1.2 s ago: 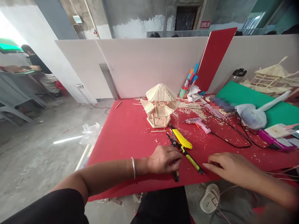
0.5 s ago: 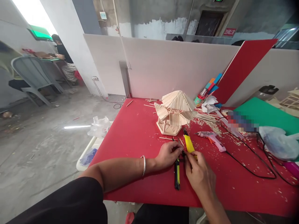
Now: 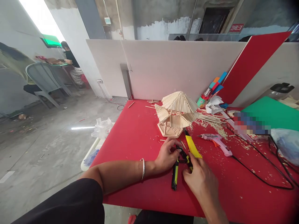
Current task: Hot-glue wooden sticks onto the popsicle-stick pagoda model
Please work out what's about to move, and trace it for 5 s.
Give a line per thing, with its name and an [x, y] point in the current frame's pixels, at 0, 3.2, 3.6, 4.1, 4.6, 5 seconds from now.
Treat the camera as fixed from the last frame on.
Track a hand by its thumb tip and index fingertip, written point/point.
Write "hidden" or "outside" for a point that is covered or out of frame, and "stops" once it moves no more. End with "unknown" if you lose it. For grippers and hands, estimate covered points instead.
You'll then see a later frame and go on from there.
yellow and black cutting pliers: [180, 159] [184, 164] stops
yellow utility knife: [192, 146] [192, 146] [189, 138] [189, 143] stops

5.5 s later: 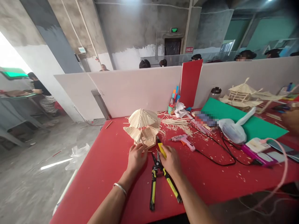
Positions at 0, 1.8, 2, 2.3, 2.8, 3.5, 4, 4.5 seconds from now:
yellow utility knife: [162, 149] [165, 153] [165, 153] [165, 153] [165, 153] [165, 153] [162, 146] [156, 142]

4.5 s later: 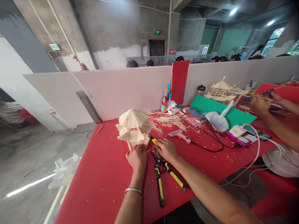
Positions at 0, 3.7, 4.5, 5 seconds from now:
right hand: [156, 146]/[155, 143] outside [143, 144]/[142, 144] [143, 148]/[140, 144]

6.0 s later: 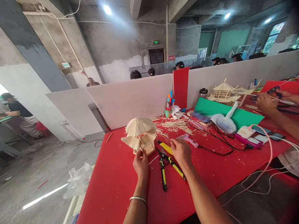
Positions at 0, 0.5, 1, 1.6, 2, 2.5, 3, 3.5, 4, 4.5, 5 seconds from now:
pink hot glue gun: [188, 139] [194, 137] [193, 138] [193, 138] [193, 138] [193, 138] [188, 138] [172, 139] [165, 148] [163, 152] [162, 151]
right hand: [173, 142]/[170, 140] [200, 143]/[200, 141] [157, 140]/[155, 137] [159, 144]/[153, 136] [162, 140]/[159, 133] [173, 147]/[172, 143] [193, 143]/[192, 143] [178, 146]/[177, 149] [171, 154]/[171, 149] [173, 157]/[169, 147] [173, 157]/[169, 148]

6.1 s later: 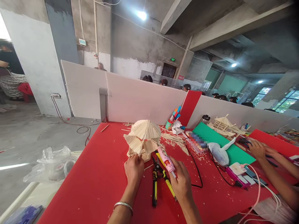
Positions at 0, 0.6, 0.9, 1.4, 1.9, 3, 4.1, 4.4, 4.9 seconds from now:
pink hot glue gun: [166, 161] [168, 161] [168, 164] [167, 164] [167, 164] [177, 156] [167, 155] [166, 153] [169, 150]
left hand: [140, 156]/[140, 163] [139, 156]/[140, 163] [140, 156]/[140, 164] [140, 156]/[140, 164] [139, 156]/[140, 164] [139, 156]/[140, 163] [135, 156]/[135, 158] [140, 158]/[140, 156] [145, 156]/[144, 158]
right hand: [171, 168]/[169, 157] [172, 170]/[171, 159] [173, 173]/[171, 162] [172, 174]/[171, 163] [172, 172]/[170, 162] [177, 165]/[177, 164] [170, 164]/[167, 165] [168, 162]/[165, 157] [172, 158]/[169, 160]

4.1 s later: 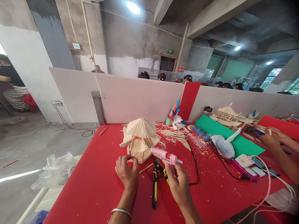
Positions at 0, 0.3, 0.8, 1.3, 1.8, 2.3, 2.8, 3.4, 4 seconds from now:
pink hot glue gun: [164, 156] [162, 153] [165, 151] [165, 152] [163, 151] [179, 148] [172, 151] [170, 153] [169, 153]
left hand: [132, 158]/[133, 160] [138, 159]/[138, 157] [144, 156]/[143, 158] [143, 157]/[143, 159] stops
right hand: [167, 164]/[165, 165] [164, 162]/[163, 157] [169, 159]/[167, 160] [169, 159]/[166, 162] [167, 158]/[164, 163] [181, 155]/[179, 159] [174, 158]/[173, 158] [171, 161]/[172, 156] [171, 161]/[172, 155]

